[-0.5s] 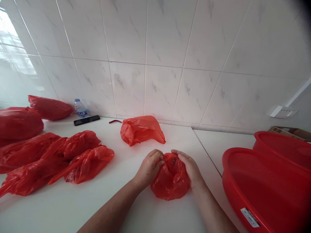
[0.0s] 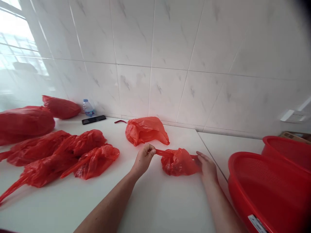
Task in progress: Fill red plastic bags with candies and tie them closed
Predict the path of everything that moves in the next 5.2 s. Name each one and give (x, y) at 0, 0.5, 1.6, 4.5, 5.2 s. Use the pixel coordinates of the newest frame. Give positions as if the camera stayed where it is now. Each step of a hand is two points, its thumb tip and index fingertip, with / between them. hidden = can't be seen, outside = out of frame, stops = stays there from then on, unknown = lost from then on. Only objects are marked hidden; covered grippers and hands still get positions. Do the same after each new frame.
red plastic bag filled with candies: (178, 162) (171, 173) (83, 145) stops
empty red plastic bag: (148, 131) (148, 131) (149, 130) (171, 174) (160, 157)
left hand: (154, 150)/(154, 153) (165, 170)/(167, 164) (140, 142)/(137, 136) (162, 162)/(162, 151) (153, 151)/(153, 151)
right hand: (197, 156)/(198, 153) (172, 164)/(168, 162) (168, 157)/(165, 155) (191, 152)/(184, 154) (171, 161)/(170, 159)

